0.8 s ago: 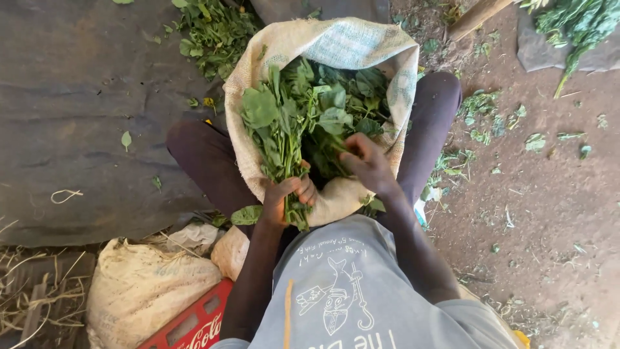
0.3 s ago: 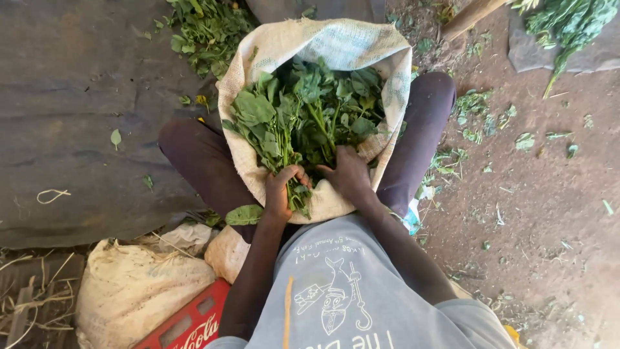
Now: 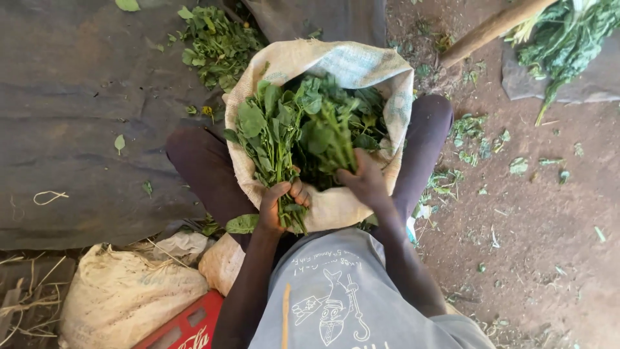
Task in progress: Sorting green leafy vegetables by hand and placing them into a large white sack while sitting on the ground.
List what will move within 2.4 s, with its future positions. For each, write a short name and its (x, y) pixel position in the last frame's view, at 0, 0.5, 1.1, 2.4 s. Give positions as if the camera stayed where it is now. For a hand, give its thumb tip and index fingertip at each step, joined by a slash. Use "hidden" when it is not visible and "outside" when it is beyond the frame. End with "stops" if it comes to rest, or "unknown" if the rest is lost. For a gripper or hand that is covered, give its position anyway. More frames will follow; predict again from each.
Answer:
small handful of leafy green stems: (328, 139) (347, 129) hidden hidden
left hand: (287, 179)/(287, 192) (310, 170)/(300, 168) (299, 169)/(300, 176) (286, 173)/(284, 179)
right hand: (336, 174)/(346, 164) (355, 161)/(354, 164) (323, 175)/(340, 163) (324, 164)/(338, 133)

